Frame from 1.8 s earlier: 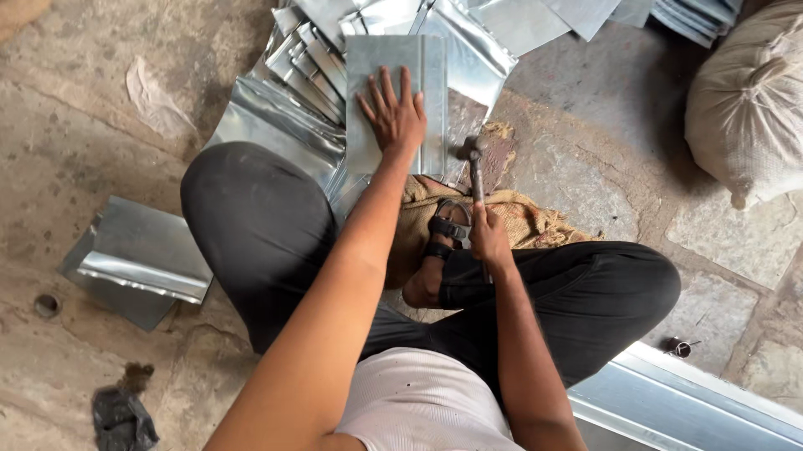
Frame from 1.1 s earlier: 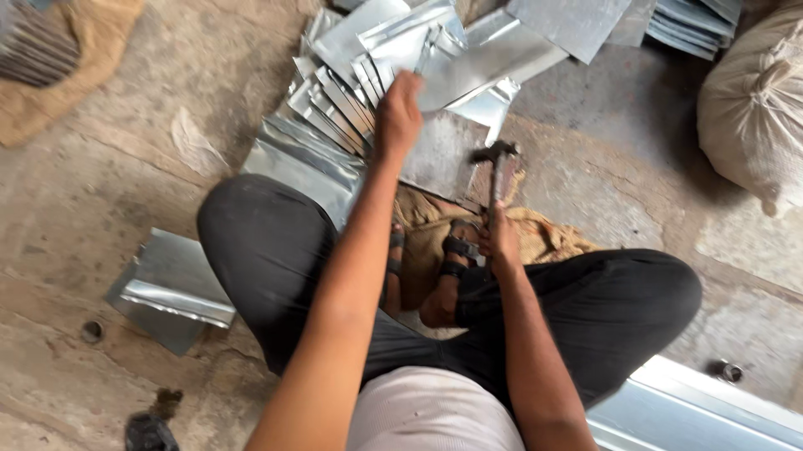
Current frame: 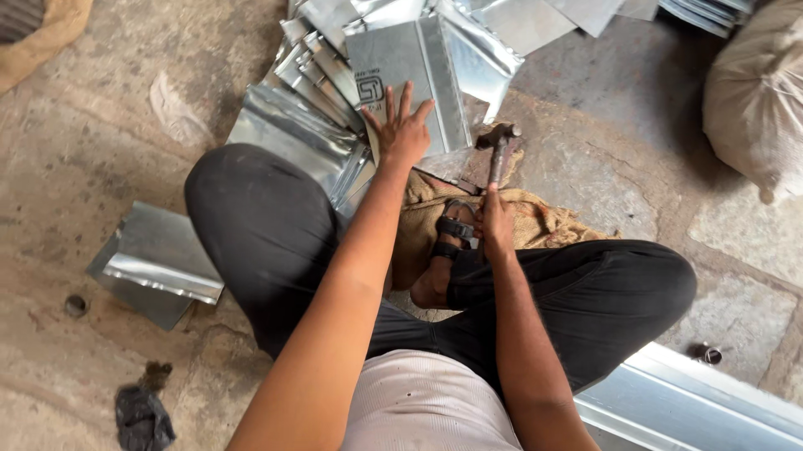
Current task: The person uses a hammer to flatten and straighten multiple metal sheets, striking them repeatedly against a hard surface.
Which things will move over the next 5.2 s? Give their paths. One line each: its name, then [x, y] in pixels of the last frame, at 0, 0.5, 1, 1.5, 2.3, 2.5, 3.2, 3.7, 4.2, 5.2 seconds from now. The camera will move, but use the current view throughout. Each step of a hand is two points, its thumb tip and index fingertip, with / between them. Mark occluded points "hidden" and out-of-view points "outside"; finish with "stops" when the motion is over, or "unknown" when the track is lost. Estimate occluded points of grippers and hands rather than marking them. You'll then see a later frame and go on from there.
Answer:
hammer: [497, 163] [503, 158] [583, 144] [452, 172] [588, 135] [668, 270] [610, 215] [651, 164] [581, 95] [518, 137]
left hand: [424, 128]/[432, 105] [415, 115]/[406, 85] [415, 108]/[414, 78] [417, 115]/[415, 83] [413, 117]/[415, 82] [415, 120]/[413, 86] [414, 118]/[413, 81] [407, 125]/[410, 80] [411, 123]/[413, 81] [417, 124]/[418, 79]
right hand: [496, 186]/[486, 208] [492, 195]/[481, 212] [547, 205]/[534, 198] [466, 198]/[462, 220] [546, 197]/[524, 211] [584, 244]/[552, 218] [551, 205]/[536, 167] [588, 192]/[560, 186] [540, 157]/[524, 177] [508, 193]/[495, 213]

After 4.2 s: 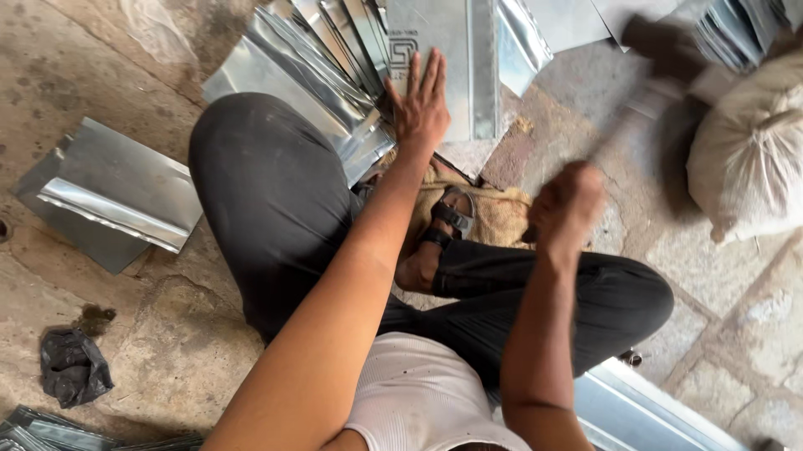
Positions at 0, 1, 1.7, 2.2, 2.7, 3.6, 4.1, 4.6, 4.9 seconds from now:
hammer: [627, 113] [545, 139] [556, 166] [572, 169] [617, 161] [524, 82] [491, 113] [603, 134] [615, 98]
ridged metal sheet with printed logo: [443, 71] [445, 67] [440, 119] [439, 134] [446, 133] [444, 133] [439, 136] [451, 136] [450, 137]
left hand: [427, 98]/[439, 53] [433, 101]/[445, 53] [446, 103]/[432, 82] [442, 104]/[438, 68] [444, 105]/[448, 73] [442, 106]/[445, 75] [442, 106]/[438, 72] [448, 108]/[446, 74] [443, 111]/[445, 74]
right hand: [572, 166]/[548, 182] [524, 193]/[506, 210] [539, 200]/[518, 211] [551, 208]/[526, 214] [558, 162]/[535, 138] [521, 142]/[506, 153] [498, 151]/[484, 160] [565, 169]/[541, 168] [578, 156]/[549, 173]

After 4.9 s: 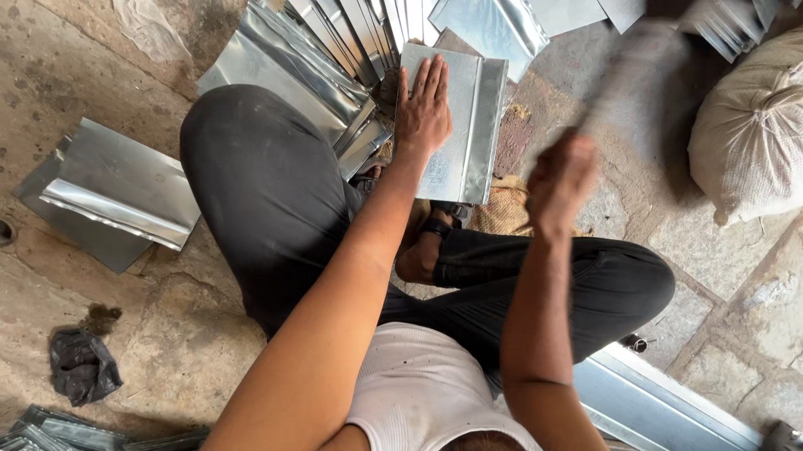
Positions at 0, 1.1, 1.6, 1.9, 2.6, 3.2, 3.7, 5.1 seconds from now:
hammer: [615, 78] [507, 105] [545, 113] [568, 83] [493, 72] [517, 92] [526, 146] [532, 153]
ridged metal sheet with printed logo: [449, 124] [445, 118] [452, 120] [452, 124] [442, 116] [438, 110] [438, 120] [416, 112]
left hand: [441, 98]/[442, 61] [443, 90]/[443, 54] [443, 95]/[444, 59] [442, 97]/[444, 61] [438, 89]/[439, 51] [434, 93]/[434, 54] [413, 70]/[383, 59] [396, 19]/[385, 22]
right hand: [577, 139]/[548, 157] [507, 151]/[492, 166] [523, 156]/[504, 172] [531, 138]/[516, 134] [502, 112]/[487, 129] [519, 143]/[505, 161] [524, 159]/[506, 172] [529, 160]/[510, 174]

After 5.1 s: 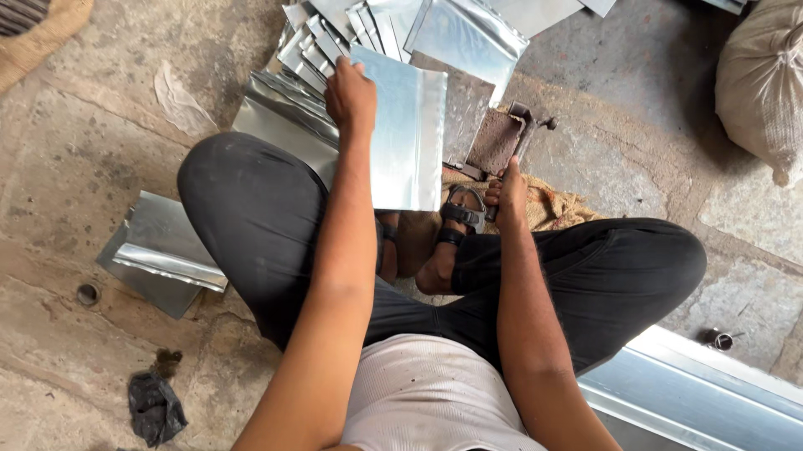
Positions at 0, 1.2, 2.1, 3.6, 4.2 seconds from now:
hammer: [519, 148] [496, 111] [493, 137] [475, 99] [525, 76]
ridged metal sheet with printed logo: [395, 132] [382, 77] [398, 82] [399, 80] [403, 94]
left hand: [359, 58]/[353, 64] [356, 73]/[334, 71] [381, 70]/[345, 60] [387, 75]/[350, 55] [386, 90]/[353, 72]
right hand: [517, 155]/[503, 172] [482, 150]/[482, 153] [488, 177]/[475, 190] [483, 133]/[477, 161] [503, 126]/[489, 146]

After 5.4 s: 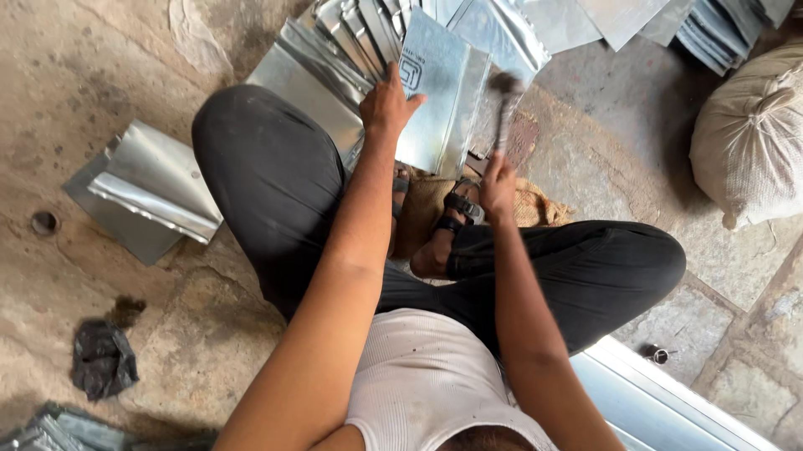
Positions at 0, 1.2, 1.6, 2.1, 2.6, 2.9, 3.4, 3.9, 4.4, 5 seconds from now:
hammer: [503, 123] [510, 107] [504, 96] [513, 123] [563, 144] [564, 141] [534, 143] [558, 130] [501, 152] [500, 145]
ridged metal sheet with printed logo: [435, 94] [431, 106] [433, 97] [439, 74] [465, 74] [457, 75] [459, 63] [438, 77] stops
left hand: [421, 99]/[389, 68] [422, 106]/[393, 68] [419, 98]/[389, 69] [410, 35]/[403, 30] [440, 101]/[460, 90] [425, 93]/[406, 67] [436, 81]/[413, 54] [397, 72]/[386, 54] [444, 82]/[410, 45] [446, 79]/[421, 53]
right hand: [499, 144]/[491, 169] [517, 124]/[504, 149] [511, 123]/[502, 149] [522, 144]/[498, 165] [571, 162]/[536, 171] [566, 157]/[534, 168] [531, 162]/[510, 178] [537, 170]/[518, 187] [494, 181]/[487, 200] [485, 176]/[486, 173]

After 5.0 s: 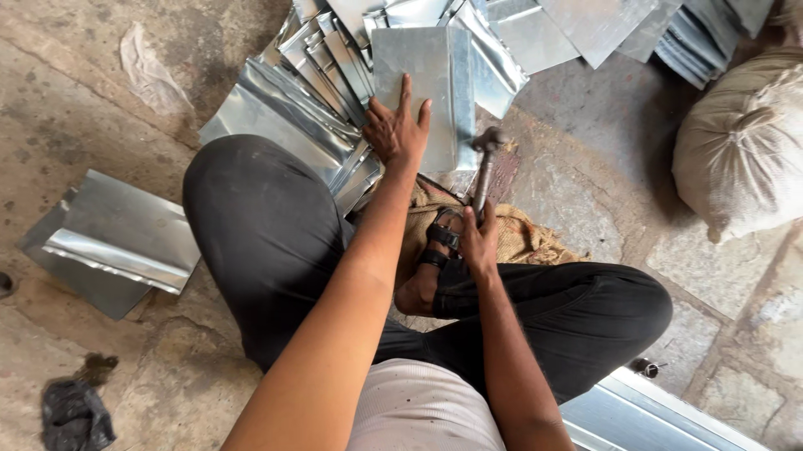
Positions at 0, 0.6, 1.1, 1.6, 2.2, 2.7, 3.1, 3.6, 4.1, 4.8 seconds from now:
hammer: [484, 173] [718, 300] [666, 232] [603, 139] [579, 132] [492, 166] [537, 207] [521, 211] [472, 207] [511, 173]
left hand: [428, 100]/[400, 72] [434, 103]/[408, 75] [431, 105]/[418, 77] [433, 108]/[427, 79] [432, 104]/[428, 75] [431, 103]/[428, 72] [433, 106]/[429, 76] [430, 107]/[427, 76] [430, 107]/[427, 75] [435, 110]/[436, 76]
right hand: [469, 206]/[471, 199] [650, 283]/[620, 246] [643, 245]/[633, 213] [569, 208]/[550, 216] [552, 200]/[539, 212] [488, 217]/[481, 228] [495, 236]/[491, 236] [492, 243]/[482, 248] [477, 241]/[472, 247] [509, 214]/[491, 230]

